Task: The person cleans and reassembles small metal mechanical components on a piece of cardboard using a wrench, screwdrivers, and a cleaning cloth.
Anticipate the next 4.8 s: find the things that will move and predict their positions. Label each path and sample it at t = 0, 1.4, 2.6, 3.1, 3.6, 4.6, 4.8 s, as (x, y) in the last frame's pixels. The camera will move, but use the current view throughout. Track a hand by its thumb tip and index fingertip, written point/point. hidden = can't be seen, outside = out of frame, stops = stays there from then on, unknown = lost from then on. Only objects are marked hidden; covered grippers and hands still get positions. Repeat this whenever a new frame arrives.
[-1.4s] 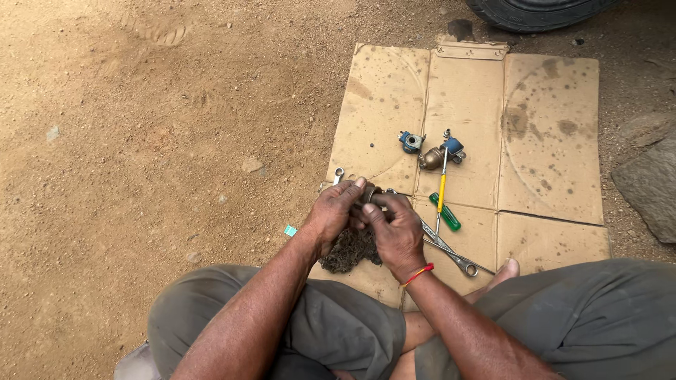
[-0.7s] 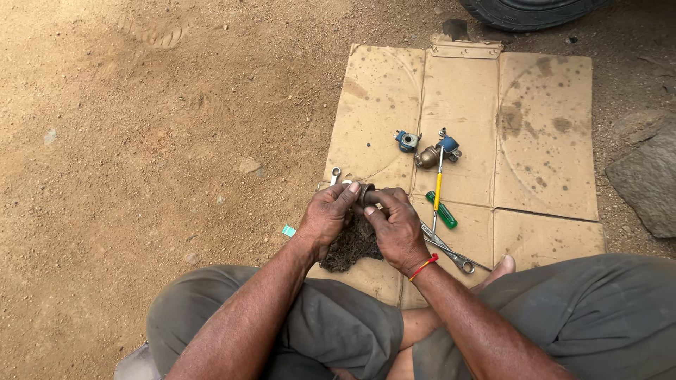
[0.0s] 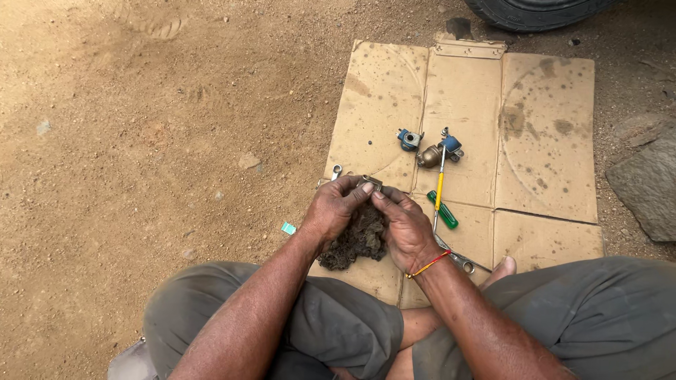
small metal cup: (370, 186) (371, 192) (370, 188) (368, 189) (370, 189) (351, 189) (358, 204)
left hand: (371, 186)/(373, 184) (366, 182)/(366, 199) (369, 185)/(369, 182) (367, 185)/(370, 186) (369, 183)/(373, 192) (340, 172)/(350, 198) (358, 183)/(356, 214)
right hand: (379, 194)/(375, 189) (367, 206)/(362, 199) (375, 198)/(369, 192) (370, 201)/(364, 195) (371, 201)/(366, 195) (380, 193)/(381, 186) (369, 205)/(373, 197)

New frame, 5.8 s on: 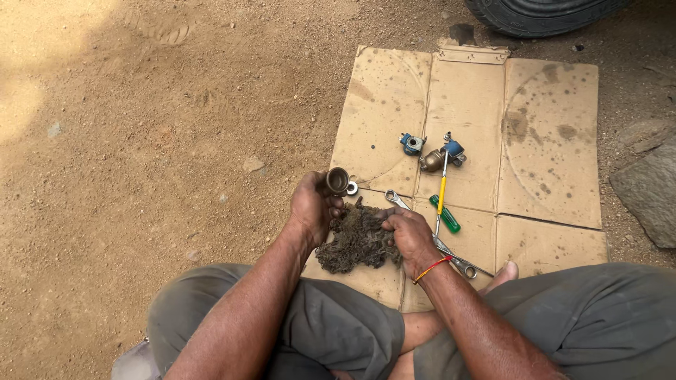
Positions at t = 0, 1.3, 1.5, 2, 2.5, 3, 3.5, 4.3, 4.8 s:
small metal cup: (337, 179) (372, 206) (376, 205) (371, 200) (368, 190) (360, 192) (337, 179) (365, 196) (486, 157)
dark dirty cleaning rag: (358, 239) (357, 250) (358, 250) (355, 247) (362, 236) (363, 234) (349, 237) (368, 251) (368, 251)
left hand: (319, 175)/(339, 179) (368, 206)/(372, 197) (371, 206)/(377, 194) (373, 194)/(377, 197) (358, 183)/(369, 177) (347, 181)/(364, 177) (336, 174)/(334, 162) (369, 202)/(360, 158) (354, 181)/(328, 155)
right hand: (388, 222)/(378, 219) (365, 221)/(372, 211) (373, 219)/(378, 210) (366, 213)/(371, 204) (385, 209)/(379, 204) (386, 198)/(383, 190) (369, 229)/(364, 231) (372, 179)/(368, 181) (482, 139)/(484, 139)

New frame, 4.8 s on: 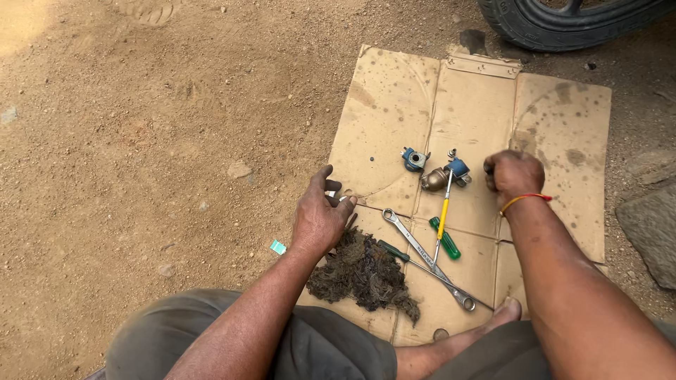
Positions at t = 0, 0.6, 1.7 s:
left hand: (352, 200)/(325, 168) (314, 182)/(295, 160) (329, 184)/(315, 165)
right hand: (490, 159)/(491, 160) (416, 174)/(417, 172) (443, 171)/(456, 162)

